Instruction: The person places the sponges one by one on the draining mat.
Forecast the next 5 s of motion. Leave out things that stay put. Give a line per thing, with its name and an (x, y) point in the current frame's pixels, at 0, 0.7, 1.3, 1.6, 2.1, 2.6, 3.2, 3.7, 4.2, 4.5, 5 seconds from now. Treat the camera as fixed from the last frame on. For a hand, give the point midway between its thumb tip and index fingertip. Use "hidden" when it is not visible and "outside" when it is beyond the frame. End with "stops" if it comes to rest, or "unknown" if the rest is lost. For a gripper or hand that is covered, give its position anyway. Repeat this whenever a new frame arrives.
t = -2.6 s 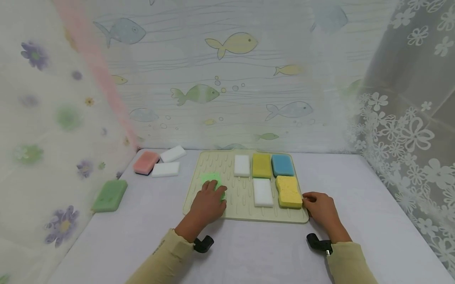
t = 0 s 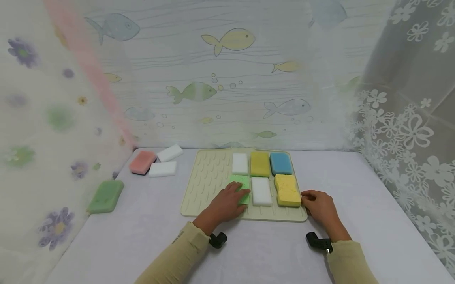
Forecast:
white sponge: (163, 169) (163, 169) (163, 169) (163, 169) (163, 169) (162, 167) (164, 167) (166, 167) (171, 167) (173, 167) (177, 166)
left hand: (247, 199) (235, 189) (211, 176) (198, 171) (181, 168) (170, 168) (163, 168) (164, 168) (168, 170) (171, 172) (178, 169)

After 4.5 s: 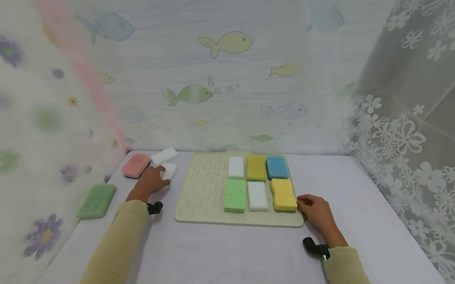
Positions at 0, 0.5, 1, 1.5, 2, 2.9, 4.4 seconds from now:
white sponge: (167, 171) (172, 170) (180, 167) (190, 166) (199, 164) (210, 165) (219, 166)
left hand: (165, 175) (172, 172) (181, 170) (192, 167) (201, 166) (212, 166) (221, 167)

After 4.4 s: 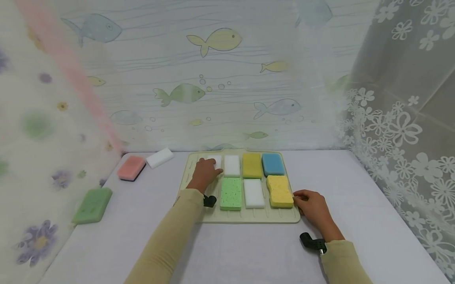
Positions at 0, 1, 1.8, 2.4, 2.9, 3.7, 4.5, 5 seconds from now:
left hand: (217, 167) (216, 165) (199, 160) (181, 159) (169, 157) (158, 159) (159, 160) (160, 163)

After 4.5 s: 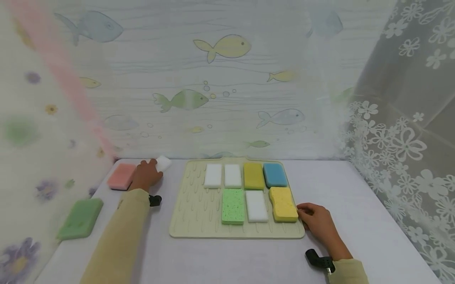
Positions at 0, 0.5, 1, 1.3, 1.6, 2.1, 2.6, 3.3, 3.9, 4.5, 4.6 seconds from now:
white sponge: (158, 166) (160, 169) (162, 173) (164, 176) (167, 180) (173, 186) (183, 194) (193, 198) (203, 200) (209, 202) (210, 203)
left hand: (155, 168) (156, 170) (159, 175) (162, 179) (164, 183) (170, 190) (181, 197) (191, 202) (201, 203) (208, 204) (209, 204)

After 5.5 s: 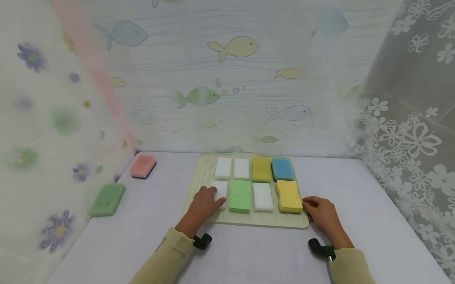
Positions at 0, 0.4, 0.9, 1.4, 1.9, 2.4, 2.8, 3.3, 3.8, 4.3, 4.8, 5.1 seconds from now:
left hand: (218, 195) (217, 195) (208, 191) (189, 187) (169, 184) (152, 183) (139, 184) (125, 187) (114, 193) (110, 198) (110, 197) (114, 194)

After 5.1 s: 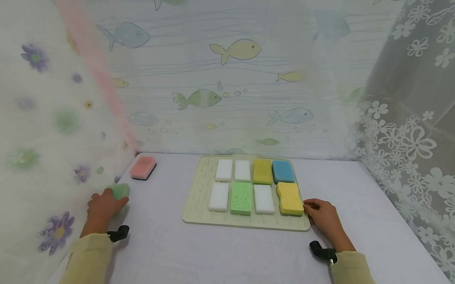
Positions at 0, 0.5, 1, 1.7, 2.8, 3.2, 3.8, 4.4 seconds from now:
dark green sponge: (114, 198) (128, 193) (144, 188) (160, 182) (188, 171) (195, 168) (205, 168) (208, 168)
left hand: (115, 195) (128, 190) (144, 185) (159, 179) (186, 169) (193, 166) (203, 166) (207, 165)

